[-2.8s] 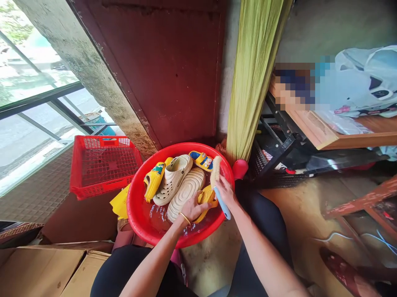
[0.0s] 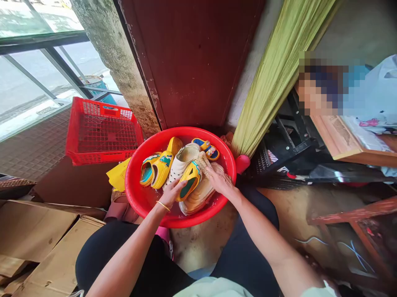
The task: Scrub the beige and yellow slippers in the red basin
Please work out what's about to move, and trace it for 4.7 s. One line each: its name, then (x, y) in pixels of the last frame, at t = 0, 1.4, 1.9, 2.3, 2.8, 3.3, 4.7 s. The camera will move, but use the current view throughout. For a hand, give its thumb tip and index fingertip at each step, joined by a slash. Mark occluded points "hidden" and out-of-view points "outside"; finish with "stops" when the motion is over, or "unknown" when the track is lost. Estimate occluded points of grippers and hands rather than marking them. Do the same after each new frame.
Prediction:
scrub brush with blue handle: (210, 171) (196, 180) (219, 163) (213, 165) (220, 170) (223, 172) (210, 175)
beige clog with charms: (202, 191) (202, 191) (202, 191) (202, 191) (202, 191) (213, 187) (201, 181)
small yellow clog with teal insole: (189, 180) (186, 165) (188, 177) (199, 177) (165, 166) (186, 161) (186, 161)
left hand: (189, 181)/(190, 179) (182, 175)/(184, 176) (182, 180)/(182, 175) (180, 185)/(181, 175) (153, 168)/(149, 165) (209, 205)/(206, 184) (192, 191)/(189, 175)
right hand: (213, 177)/(209, 165) (205, 185)/(196, 177) (215, 173)/(211, 162) (212, 175)/(209, 163) (218, 173)/(217, 162) (220, 169)/(218, 162) (212, 183)/(206, 172)

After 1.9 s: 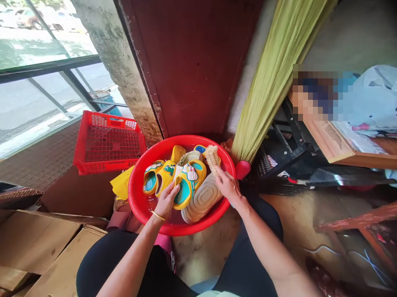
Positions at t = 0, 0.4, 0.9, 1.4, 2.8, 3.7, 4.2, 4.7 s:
scrub brush with blue handle: (218, 169) (212, 171) (220, 177) (222, 178) (209, 181) (212, 180) (214, 182) (211, 186)
beige clog with charms: (202, 199) (202, 199) (202, 199) (206, 193) (193, 187) (192, 183) (187, 185) (180, 180)
small yellow clog with teal insole: (188, 182) (200, 182) (167, 173) (185, 167) stops
left hand: (182, 186)/(182, 182) (181, 191)/(181, 181) (154, 175)/(150, 172) (209, 213)/(206, 191) (192, 198)/(189, 181) (185, 211)/(182, 180) (181, 196)/(178, 177) (164, 181)/(171, 179)
right hand: (214, 180)/(210, 169) (212, 181)/(208, 170) (217, 180)/(216, 168) (219, 175)/(217, 169) (211, 189)/(206, 178) (212, 189)/(208, 178) (212, 186)/(211, 174) (207, 188)/(203, 177)

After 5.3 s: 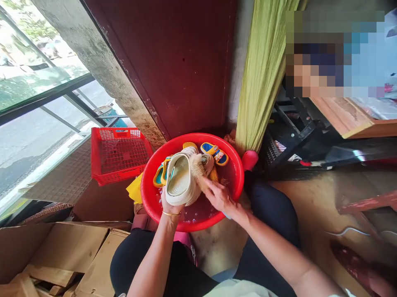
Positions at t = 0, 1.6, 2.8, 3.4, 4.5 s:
scrub brush with blue handle: (207, 183) (228, 183) (196, 179) (208, 154) (230, 166)
beige clog with charms: (182, 177) (177, 175) (182, 167) (190, 172) (168, 168)
left hand: (173, 178)/(181, 172) (166, 175)/(168, 167) (191, 185)/(168, 172) (197, 188)/(184, 172) (171, 180)/(160, 166)
right hand: (206, 191)/(200, 179) (225, 186)/(220, 174) (201, 183)/(190, 174) (206, 161)/(199, 152) (226, 166)/(223, 157)

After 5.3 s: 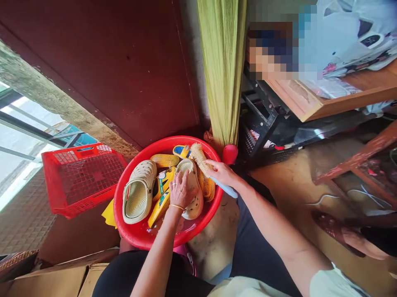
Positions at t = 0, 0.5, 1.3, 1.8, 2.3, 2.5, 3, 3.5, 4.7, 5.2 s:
scrub brush with blue handle: (210, 169) (211, 169) (213, 168) (215, 168) (213, 169) (209, 166) (191, 182) (191, 191) (182, 183) (180, 189)
beige perforated clog: (190, 190) (190, 189) (168, 172) (165, 168) stops
yellow and blue cartoon slipper: (184, 152) (184, 152) (184, 152) (192, 155) (184, 156) (176, 153) (174, 189) (168, 190) hidden hidden
left hand: (196, 190)/(188, 173) (184, 190)/(177, 188) (170, 167)/(165, 156) (194, 156)/(189, 152) (179, 154)/(177, 156) (177, 154)/(172, 154) (168, 182)/(167, 184) (166, 183)/(167, 183) unknown
right hand: (206, 172)/(203, 163) (208, 171)/(205, 161) (209, 170)/(207, 159) (210, 167)/(207, 159) (208, 169)/(206, 160) (207, 170)/(204, 156) (189, 185)/(181, 174) (194, 198)/(186, 187) (184, 191)/(178, 184) (184, 197)/(176, 188)

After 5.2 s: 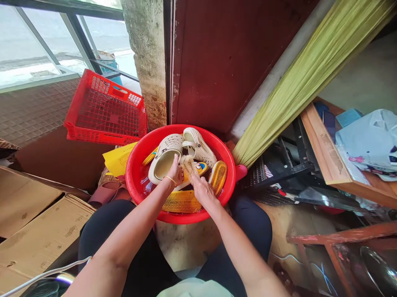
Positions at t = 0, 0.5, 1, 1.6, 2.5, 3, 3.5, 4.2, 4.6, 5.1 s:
scrub brush with blue handle: (195, 177) (224, 182) (229, 182) (231, 181) (207, 177) (206, 178) (215, 187) (213, 186) (210, 187) (204, 194)
yellow and blue cartoon slipper: hidden (183, 173) (205, 176) stops
yellow and blue cartoon slipper: (217, 177) (217, 177) (221, 178) (223, 176) (201, 178) (196, 176) (195, 170) (195, 173) (197, 165) (187, 158)
right hand: (196, 185)/(192, 174) (220, 180)/(220, 173) (226, 180)/(226, 172) (229, 179)/(229, 171) (210, 186)/(207, 175) (207, 186)/(204, 176) (212, 190)/(210, 187) (213, 188)/(207, 176) (203, 176)/(197, 176) (202, 193)/(194, 188)

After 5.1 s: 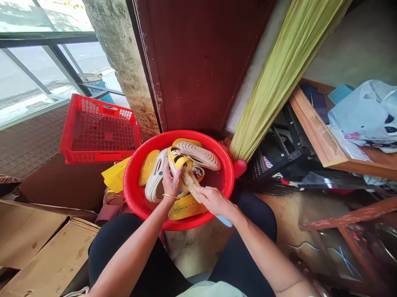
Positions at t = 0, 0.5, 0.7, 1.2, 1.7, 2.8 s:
scrub brush with blue handle: (202, 196) (231, 181) (234, 180) (223, 192) (222, 190) (205, 206)
yellow and blue cartoon slipper: (179, 163) (203, 175) (219, 187) (213, 189) stops
large yellow slide slipper: (187, 208) (187, 208) (187, 208) (197, 206) (196, 199) hidden
left hand: (183, 168)/(174, 162) (202, 174)/(194, 164) (221, 184)/(214, 176) (191, 210)/(192, 196) (186, 210)/(191, 190) unknown
right hand: (199, 196)/(191, 192) (227, 180)/(223, 172) (231, 179)/(229, 172) (221, 191)/(215, 185) (220, 189)/(216, 185) (200, 203)/(191, 198)

